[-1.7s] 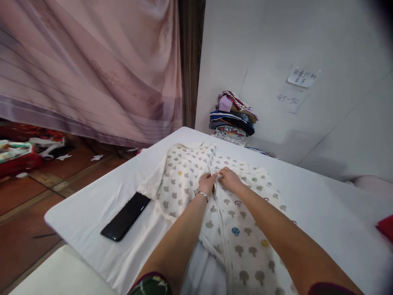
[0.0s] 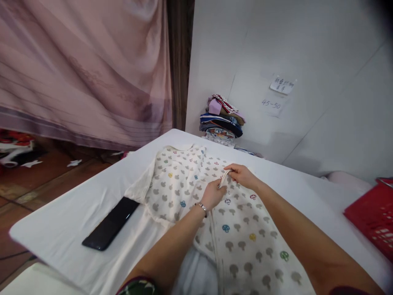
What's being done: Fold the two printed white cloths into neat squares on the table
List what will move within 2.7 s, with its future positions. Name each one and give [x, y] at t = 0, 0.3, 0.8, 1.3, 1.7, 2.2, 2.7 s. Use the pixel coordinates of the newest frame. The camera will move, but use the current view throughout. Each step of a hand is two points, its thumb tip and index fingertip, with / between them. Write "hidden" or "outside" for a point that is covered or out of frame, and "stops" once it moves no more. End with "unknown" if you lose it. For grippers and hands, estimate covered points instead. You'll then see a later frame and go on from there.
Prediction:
white mushroom-print cloth: [221, 215] [225, 214] [259, 226] [264, 236] [260, 237] [245, 230] [247, 229]
left hand: [223, 187]/[226, 188] [236, 206]/[239, 209] outside [245, 193]/[252, 187] [241, 186]/[244, 181] [241, 186]/[241, 187] [241, 176]/[242, 177]
right hand: [230, 174]/[224, 171] [263, 181]/[256, 177] outside outside outside unknown

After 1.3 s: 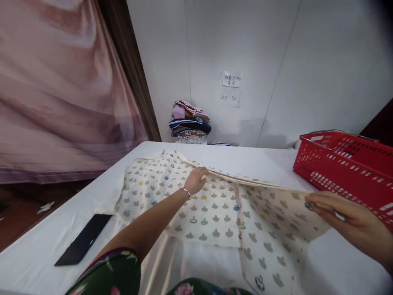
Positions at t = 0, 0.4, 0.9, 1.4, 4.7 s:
white mushroom-print cloth: [215, 205] [216, 208] [213, 209] [215, 207] [255, 205]
left hand: [205, 178]/[210, 172] [206, 174]/[208, 169] [205, 174]/[207, 175] [204, 166]/[206, 166] [215, 252]/[211, 250]
right hand: [316, 211]/[307, 201] [323, 221]/[315, 208] unknown

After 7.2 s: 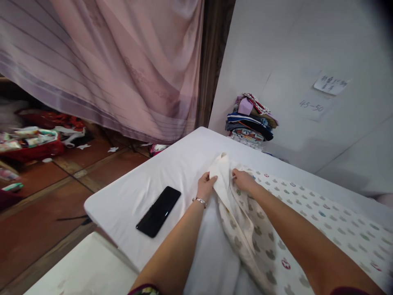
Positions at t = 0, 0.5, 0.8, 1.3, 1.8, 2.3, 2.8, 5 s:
white mushroom-print cloth: [292, 225] [289, 222] [285, 223] [299, 229] [295, 242] [279, 232] [257, 216] [234, 203]
left hand: [218, 177]/[216, 175] [218, 179]/[223, 174] [217, 174]/[222, 177] [210, 170]/[212, 174] [165, 205]/[167, 207] [200, 245]/[207, 238] [209, 264]/[218, 259] [147, 216]/[149, 213]
right hand: [236, 180]/[233, 178] [222, 175]/[218, 173] [220, 173]/[216, 169] [225, 186]/[223, 176] outside/[227, 292] [222, 169]/[221, 172] [217, 166]/[219, 165] [212, 123]/[210, 124]

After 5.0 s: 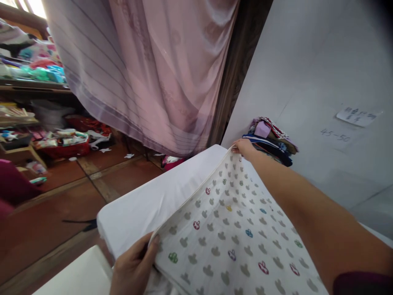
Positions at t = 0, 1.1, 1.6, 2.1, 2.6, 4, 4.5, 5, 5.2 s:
white mushroom-print cloth: [258, 242] [268, 241] [285, 268] [287, 270] [287, 271] [299, 276] [294, 271] [296, 280] outside
left hand: [160, 241]/[160, 236] [153, 240]/[152, 240] [152, 241]/[149, 248] [205, 172]/[198, 175] [210, 169]/[207, 167] [208, 162]/[203, 162] unknown
right hand: [231, 143]/[229, 144] [218, 202]/[217, 193] [236, 212]/[237, 199] [251, 216]/[251, 206] [279, 201]/[279, 203] [298, 214]/[302, 211] [325, 227]/[334, 228] [314, 243]/[317, 234] [300, 274]/[299, 252]

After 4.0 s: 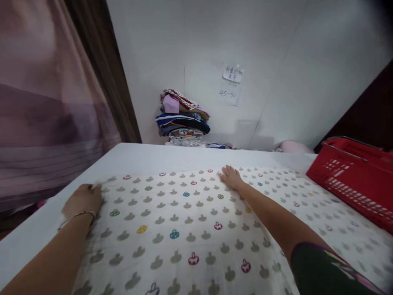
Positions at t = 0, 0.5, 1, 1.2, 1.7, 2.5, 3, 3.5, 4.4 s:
white mushroom-print cloth: [233, 225] [233, 218] [233, 231] [244, 243] [237, 235] [252, 259] [261, 265] [262, 272] [256, 250]
right hand: [221, 175]/[224, 169] [239, 171]/[243, 167] [234, 193]/[235, 182] [231, 230]/[228, 209] outside/[221, 262] outside outside outside outside

